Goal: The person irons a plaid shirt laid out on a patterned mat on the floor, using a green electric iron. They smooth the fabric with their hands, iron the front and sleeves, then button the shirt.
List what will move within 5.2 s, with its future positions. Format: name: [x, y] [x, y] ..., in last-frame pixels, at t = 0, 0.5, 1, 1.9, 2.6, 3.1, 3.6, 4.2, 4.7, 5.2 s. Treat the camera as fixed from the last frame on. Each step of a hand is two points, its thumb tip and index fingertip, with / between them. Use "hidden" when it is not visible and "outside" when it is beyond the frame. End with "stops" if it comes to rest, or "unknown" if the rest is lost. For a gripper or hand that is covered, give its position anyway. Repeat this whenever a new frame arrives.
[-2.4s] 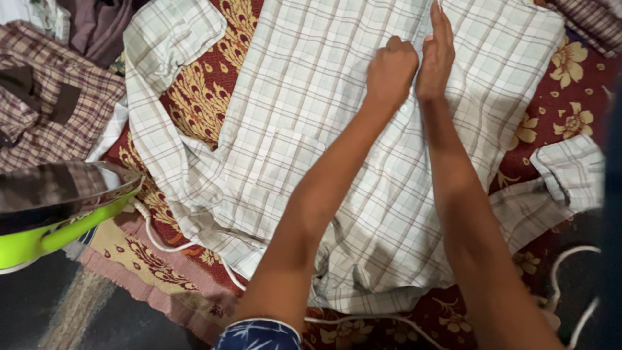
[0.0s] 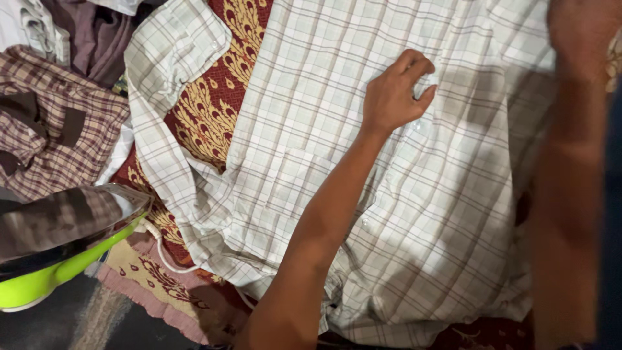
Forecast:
white plaid shirt: [379, 156] [383, 157] [388, 156] [406, 211] [398, 249] [408, 334] [408, 318] [395, 257] [404, 237] [406, 319]
left hand: [433, 87]/[430, 72] [429, 88]/[430, 74] [424, 87]/[427, 70] [377, 281]/[380, 248] outside/[360, 313] outside outside [368, 302]/[365, 272] [379, 298]/[386, 267] outside

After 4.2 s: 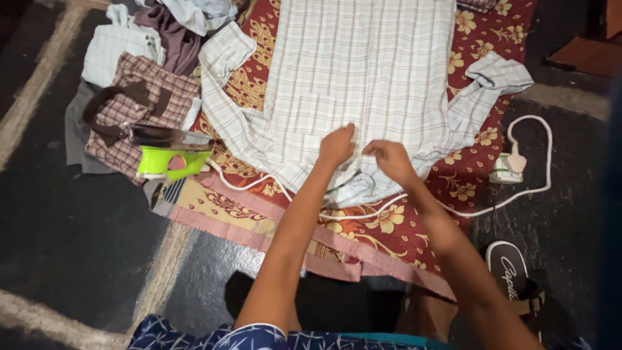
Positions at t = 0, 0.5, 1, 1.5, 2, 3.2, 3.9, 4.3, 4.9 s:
left hand: [357, 144]/[352, 130] [363, 140]/[362, 115] [360, 164]/[358, 162] [337, 174]/[344, 170] [324, 194]/[331, 171] [315, 177]/[320, 152] [322, 156]/[323, 147] [321, 151]/[319, 146] [331, 148]/[325, 148]
right hand: [378, 156]/[365, 153] [373, 130]/[368, 116] [366, 178]/[364, 175] [356, 179]/[349, 177] [380, 165]/[377, 164] [346, 198]/[344, 180] [361, 184]/[355, 180] [358, 192]/[352, 186] [347, 148]/[353, 133]

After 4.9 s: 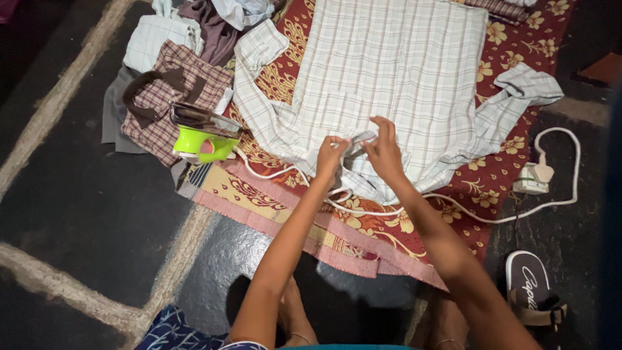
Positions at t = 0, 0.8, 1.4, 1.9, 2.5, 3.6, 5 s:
white plaid shirt: [389, 87] [393, 91] [386, 92] [391, 93] [390, 98] [387, 95] [387, 100]
left hand: [347, 144]/[341, 144] [362, 192]/[369, 185] [353, 194]/[350, 185] [356, 197]/[366, 184] [374, 206]/[369, 204] [390, 130]/[377, 118] [377, 124]/[374, 120]
right hand: [364, 142]/[371, 129] [391, 160]/[390, 155] [402, 180]/[399, 172] [414, 175]/[425, 170] [389, 194]/[377, 180] [400, 126]/[394, 117] [382, 126]/[381, 127]

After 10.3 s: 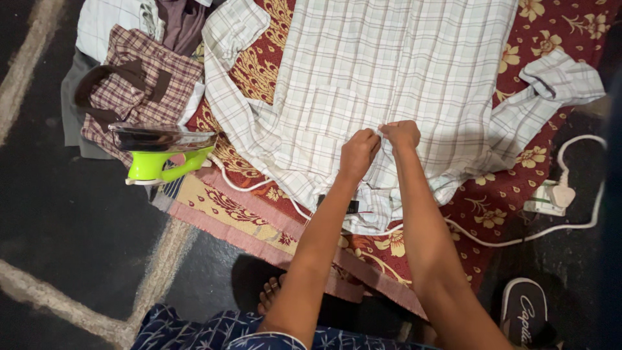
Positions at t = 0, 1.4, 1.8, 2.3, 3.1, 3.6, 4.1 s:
white plaid shirt: [385, 102] [389, 100] [387, 94] [385, 90] [385, 90] [385, 90] [405, 94]
left hand: [379, 143]/[376, 143] [377, 134]/[378, 134] [358, 133]/[355, 121] [148, 183]/[137, 189] [152, 180]/[141, 190] [386, 165]/[382, 142] [404, 125]/[394, 102]
right hand: [381, 127]/[387, 129] [388, 138]/[395, 128] [369, 123]/[385, 112] [179, 185]/[156, 167] [189, 186]/[167, 175] [437, 138]/[438, 126] [415, 118]/[413, 99]

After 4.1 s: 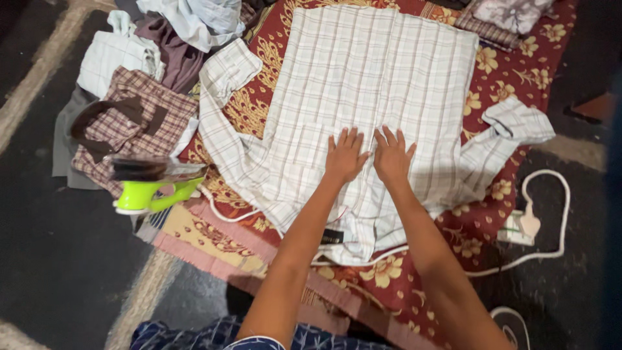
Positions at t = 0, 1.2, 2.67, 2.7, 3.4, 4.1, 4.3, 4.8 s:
left hand: [368, 154]/[360, 133] [363, 91]/[362, 87] [367, 91]/[365, 90] [367, 91]/[365, 90] [369, 89]/[368, 88] [370, 97]/[370, 96] stops
right hand: [378, 148]/[376, 131] [368, 90]/[370, 90] [372, 85]/[374, 95] [372, 87]/[374, 95] [375, 92]/[379, 91] stops

